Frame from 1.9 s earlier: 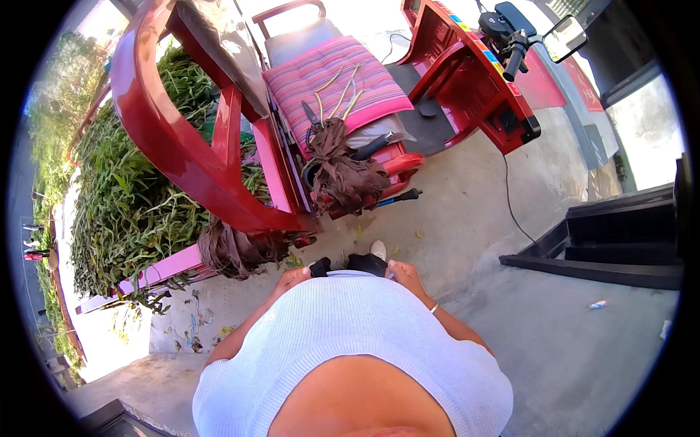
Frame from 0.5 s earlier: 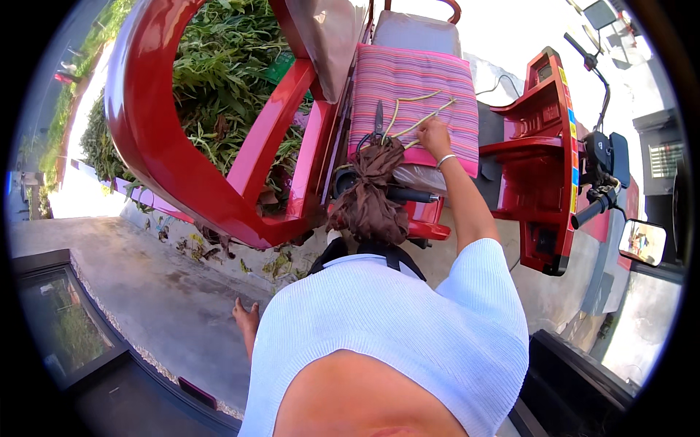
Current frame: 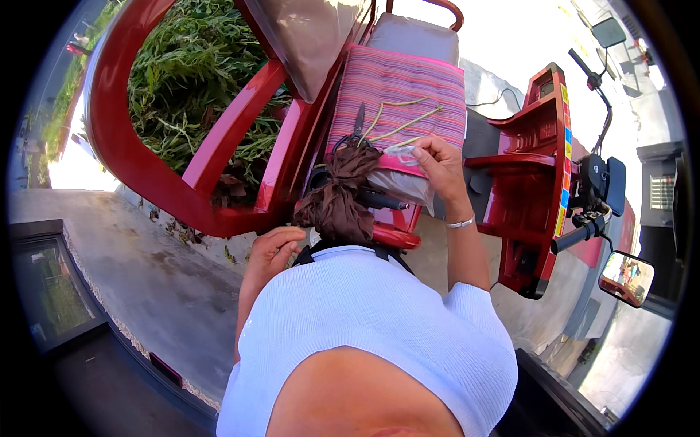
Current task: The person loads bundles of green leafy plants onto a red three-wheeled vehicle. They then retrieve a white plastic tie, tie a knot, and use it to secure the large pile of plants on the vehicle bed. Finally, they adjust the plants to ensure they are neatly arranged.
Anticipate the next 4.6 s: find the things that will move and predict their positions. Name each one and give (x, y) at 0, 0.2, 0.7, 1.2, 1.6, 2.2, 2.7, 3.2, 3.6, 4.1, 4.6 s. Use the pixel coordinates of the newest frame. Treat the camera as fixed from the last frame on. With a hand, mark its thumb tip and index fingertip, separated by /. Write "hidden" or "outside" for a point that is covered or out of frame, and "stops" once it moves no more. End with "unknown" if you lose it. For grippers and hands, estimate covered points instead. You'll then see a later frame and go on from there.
white plastic tie strip: (400, 153) (344, 217) (312, 263) (279, 312) (258, 337) (265, 323) (291, 301) (274, 304) (236, 305) (150, 314) (145, 313)
short bluish-white plastic strip: hidden hidden hidden hidden (263, 254) (263, 254) (263, 254) (266, 252) (209, 297) (144, 312) (142, 309)
left hand: (296, 246)/(301, 234) (341, 234)/(347, 222) (269, 276)/(281, 290) (249, 308)/(263, 316) (251, 340)/(259, 343) (267, 330)/(269, 330) (293, 306)/(292, 308) (274, 306)/(276, 309) (233, 307)/(237, 301) (151, 314)/(155, 308) (154, 315)/(160, 322)
right hand: (414, 151)/(414, 151) (356, 217)/(357, 213) (354, 236)/(361, 246) (278, 271)/(293, 284) (249, 332)/(259, 331) (259, 316)/(264, 314) (278, 250)/(279, 248) (272, 253)/(272, 249) (226, 297)/(217, 293) (159, 301)/(159, 299) (143, 313)/(141, 311)

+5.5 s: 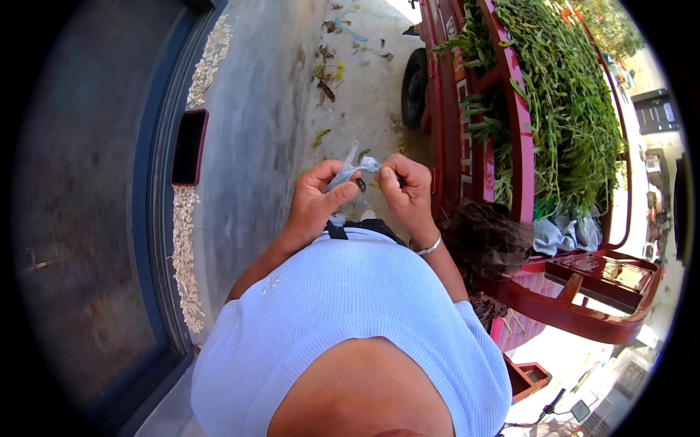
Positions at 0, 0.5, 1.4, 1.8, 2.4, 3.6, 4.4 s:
white plastic tie strip: (348, 173) (342, 181) (343, 196) (345, 200) (347, 191) (343, 182) (350, 183)
short bluish-white plastic strip: (366, 165) (364, 182) (367, 183) (368, 189) (366, 181) (346, 174) (360, 170)
left hand: (354, 184)/(354, 182) (346, 185)/(343, 181) (347, 193)/(346, 189) (348, 195)/(346, 188) (348, 196)/(344, 191) (345, 196)/(343, 192) (352, 189)/(353, 182)
right hand: (384, 171)/(383, 179) (358, 187)/(362, 184) (361, 189)/(369, 192) (360, 194)/(367, 194) (362, 186)/(364, 185) (359, 193)/(361, 191) (366, 183)/(367, 186)

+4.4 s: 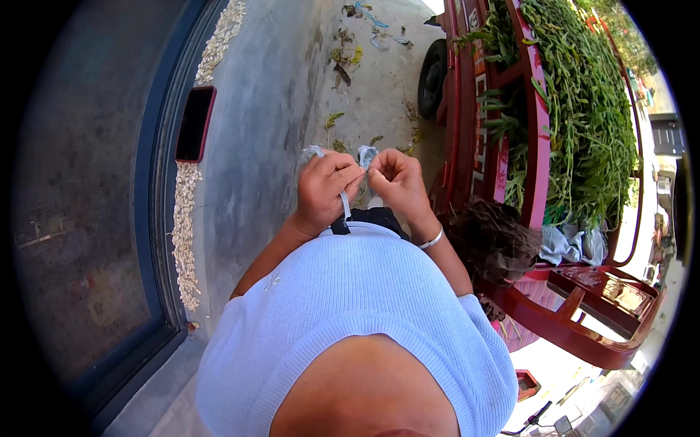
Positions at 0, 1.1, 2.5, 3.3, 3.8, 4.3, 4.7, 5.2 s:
white plastic tie strip: (355, 169) (347, 167) (333, 182) (361, 163) (341, 162) (360, 183) (352, 174) (346, 168)
short bluish-white plastic strip: (366, 156) (357, 167) hidden hidden hidden hidden hidden hidden
left hand: (357, 175)/(358, 169) (345, 155)/(349, 139) (363, 177)/(364, 173) (362, 172)/(362, 170) (352, 162)/(351, 160) (356, 185)/(360, 177) (346, 176)/(346, 173) (342, 163)/(344, 170)
right hand: (372, 171)/(373, 174) (369, 162)/(372, 165) (343, 182)/(340, 178) (369, 166)/(363, 161) (362, 163)/(349, 154) (364, 159)/(350, 167) (368, 167)/(366, 150) (359, 182)/(358, 169)

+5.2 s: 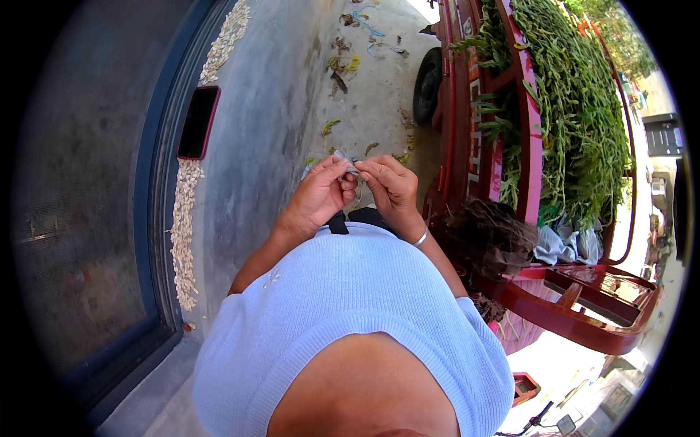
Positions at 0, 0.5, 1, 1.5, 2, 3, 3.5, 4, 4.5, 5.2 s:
white plastic tie strip: (348, 165) (356, 183) (343, 166) (354, 174) (353, 176) (348, 167) (352, 174) (347, 173) (355, 174) (406, 128)
left hand: (344, 161)/(346, 167) (345, 164)/(346, 176) (332, 154)/(337, 157) (352, 180)/(346, 180) (349, 180)/(343, 172) (349, 168)/(345, 157) (348, 173)/(353, 169) (336, 169)/(337, 170) (342, 157)/(344, 155) (383, 118)/(373, 136)
right hand: (360, 178)/(360, 166) (367, 187)/(356, 172) (362, 173)/(359, 170) (356, 169)/(354, 174) (361, 172)/(358, 172) (358, 170)/(365, 167) (357, 174)/(362, 172) (364, 174)/(372, 173) (363, 185)/(372, 178) (435, 114)/(449, 117)

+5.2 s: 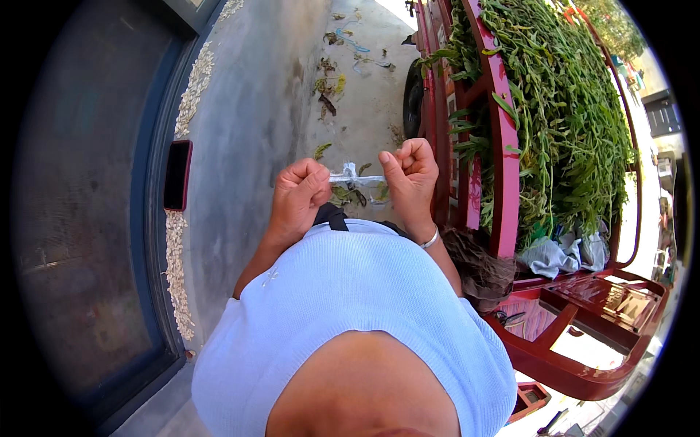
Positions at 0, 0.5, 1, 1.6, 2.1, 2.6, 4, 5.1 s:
white plastic tie strip: (350, 177) (363, 56) outside outside outside outside outside (557, 18)
left hand: (322, 172)/(316, 190) (312, 66)/(303, 72) outside/(339, 5) outside outside outside outside (581, 43)/(582, 44)
right hand: (383, 154)/(400, 156) (428, 77)/(435, 82) (494, 7)/(502, 12) outside outside outside outside (524, 2)/(522, 2)

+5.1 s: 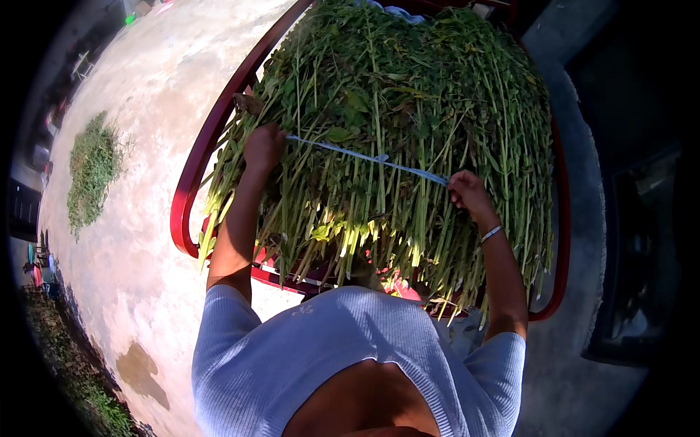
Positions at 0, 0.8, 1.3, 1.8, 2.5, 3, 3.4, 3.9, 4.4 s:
white plastic tie strip: (370, 157) (469, 154) (488, 172) (493, 177) stops
handful of green leafy stalks: hidden hidden hidden (371, 136) (363, 134) (358, 142) (305, 109) (323, 130) (234, 128)
left hand: (284, 133)/(275, 136) (373, 120)/(363, 129) (419, 141)/(413, 132) (245, 169)/(242, 167) (376, 157)/(361, 142) (363, 140)/(369, 140) (303, 99)/(312, 102) (332, 130)/(337, 137) (214, 169)/(225, 165)
right hand: (452, 180)/(452, 182) (549, 182)/(548, 181) (546, 201)/(551, 198) (553, 230)/(560, 226) (431, 258)/(438, 243) (429, 184)/(433, 166) (437, 165)/(437, 163) stops

